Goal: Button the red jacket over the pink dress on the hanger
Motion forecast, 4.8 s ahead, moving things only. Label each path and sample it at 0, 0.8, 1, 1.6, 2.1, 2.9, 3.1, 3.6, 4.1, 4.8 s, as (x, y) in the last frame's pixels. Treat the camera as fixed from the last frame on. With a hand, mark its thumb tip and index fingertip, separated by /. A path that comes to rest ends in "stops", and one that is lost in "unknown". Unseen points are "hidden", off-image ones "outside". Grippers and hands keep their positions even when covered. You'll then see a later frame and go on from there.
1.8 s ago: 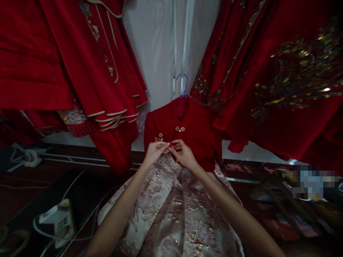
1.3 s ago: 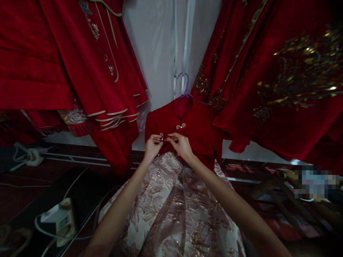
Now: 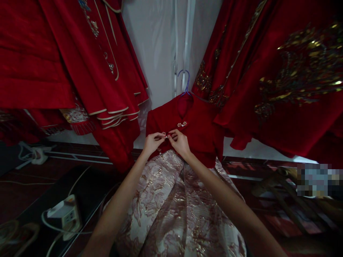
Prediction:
left hand: (165, 139)/(166, 136) (160, 153)/(162, 147) (160, 154)/(162, 149) (167, 157)/(166, 154) (168, 158)/(168, 156) (167, 159)/(168, 155) (169, 159)/(169, 154) (170, 157)/(169, 156) (165, 142)/(165, 143) (169, 136)/(170, 137)
right hand: (171, 136)/(170, 134) (180, 156)/(181, 154) (178, 158)/(179, 156) (173, 157)/(170, 154) (172, 155)/(170, 155) (182, 153)/(180, 150) (177, 156)/(177, 152) (174, 158)/(173, 155) (179, 161)/(177, 159) (183, 161)/(180, 159)

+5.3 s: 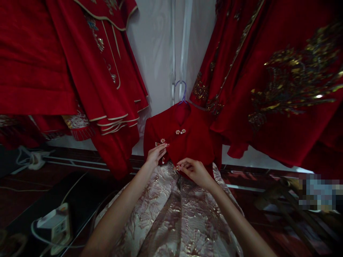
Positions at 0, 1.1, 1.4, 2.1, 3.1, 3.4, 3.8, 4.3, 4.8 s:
short red jacket with flower clasps: (183, 137) (183, 138) (183, 138) (188, 137) (181, 120) (180, 120) (179, 125) (185, 142) (185, 142)
pink brocade dress: (173, 210) (173, 210) (173, 210) (173, 210) (173, 210) (173, 210) (173, 210) (175, 192) (175, 192)
left hand: (166, 145)/(165, 145) (167, 145)/(168, 143) (168, 145)/(168, 145) (185, 133)/(184, 132) unknown
right hand: (180, 168)/(178, 165) (181, 168)/(179, 166) (182, 168)/(179, 167) (202, 172)/(199, 170) (206, 118)/(208, 116) (219, 120)/(216, 115) (214, 107)/(215, 120) (219, 109)/(222, 112) (208, 115)/(208, 116)

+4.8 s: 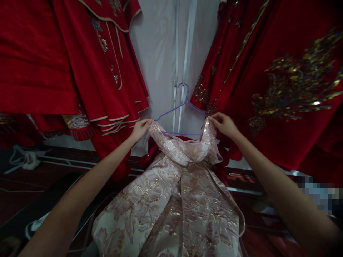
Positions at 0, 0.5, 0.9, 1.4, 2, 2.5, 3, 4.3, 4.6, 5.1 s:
short red jacket with flower clasps: (181, 138) (181, 138) (181, 138) (181, 138) (181, 138) (181, 138) (181, 138) (181, 138) (156, 146) (155, 140)
pink brocade dress: (176, 195) (175, 200) (177, 204) (176, 203) (176, 202) (176, 203) (176, 200) (176, 196) (179, 192) (181, 194)
left hand: (152, 120)/(154, 120) (160, 146)/(158, 147) (182, 140)/(181, 142) (180, 137)/(182, 139) (180, 136)/(182, 137) (180, 136)/(182, 138) (178, 130)/(180, 132) (149, 122)/(153, 124) (156, 157)/(154, 156) (144, 118)/(144, 118)
right hand: (209, 118)/(210, 119) (222, 146)/(224, 148) (215, 139)/(215, 140) (235, 131)/(234, 130) (231, 133)/(233, 133) (231, 130)/(232, 131) (209, 118)/(209, 117) (213, 118)/(216, 120) stops

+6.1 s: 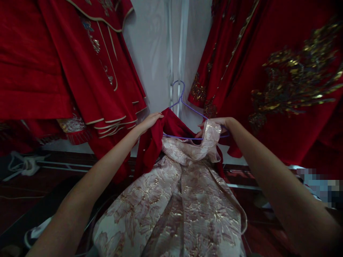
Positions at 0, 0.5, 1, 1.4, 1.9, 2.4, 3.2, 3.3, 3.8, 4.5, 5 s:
short red jacket with flower clasps: (170, 127) (177, 126) (180, 126) (183, 125) (185, 135) (183, 144) (183, 143) (182, 143) (183, 143) (182, 137) (183, 139)
left hand: (163, 116)/(164, 118) (164, 117)/(164, 120) (167, 121)/(167, 121) (170, 124)/(170, 124) (171, 126)/(170, 124) (179, 141)/(178, 135) (178, 141)/(182, 138) (179, 141)/(182, 138) (182, 140)/(183, 139) (181, 139)/(184, 138) (178, 142)/(182, 141)
right hand: (200, 125)/(200, 127) (205, 119)/(205, 116) (234, 121)/(230, 112) (215, 120)/(215, 116) (186, 132)/(184, 131) (184, 137)/(184, 133) (184, 137)/(183, 133) (185, 136)/(184, 132) (185, 136)/(183, 131) (179, 151)/(186, 130) (188, 158)/(190, 153)

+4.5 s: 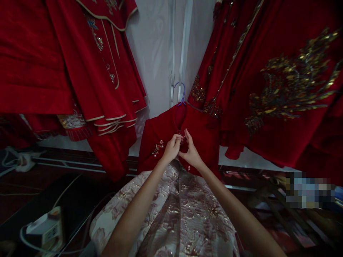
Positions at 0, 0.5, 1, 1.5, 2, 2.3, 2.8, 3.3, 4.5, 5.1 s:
left hand: (179, 139)/(183, 138) (177, 142)/(180, 141) (158, 146)/(156, 143) (161, 148)/(159, 144) (160, 146)/(159, 144) (160, 147)/(160, 145) (154, 154)/(152, 151) (160, 156)/(159, 154) (167, 164)/(167, 163) (169, 162)/(167, 162)
right hand: (177, 151)/(185, 130) (186, 158)/(188, 152) (172, 152)/(170, 148) (163, 146)/(162, 143) (164, 144)/(161, 142) (163, 144)/(160, 141) (185, 154)/(181, 152) (184, 161)/(185, 156) (171, 163)/(171, 157) (171, 160)/(168, 155)

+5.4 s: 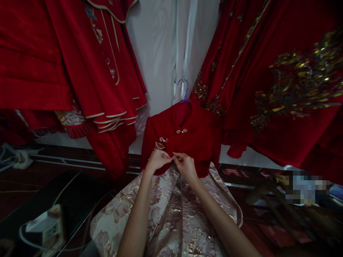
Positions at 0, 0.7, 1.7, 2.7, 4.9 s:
short red jacket with flower clasps: (183, 138) (183, 138) (183, 139) (184, 139) (182, 120)
left hand: (171, 160)/(171, 160) (172, 165)/(169, 161) (164, 144)/(165, 143) (172, 141)/(169, 146) unknown
right hand: (175, 157)/(172, 153) (183, 158)/(180, 156) (182, 164)/(180, 163) (194, 156)/(188, 155) (197, 124)/(208, 117)

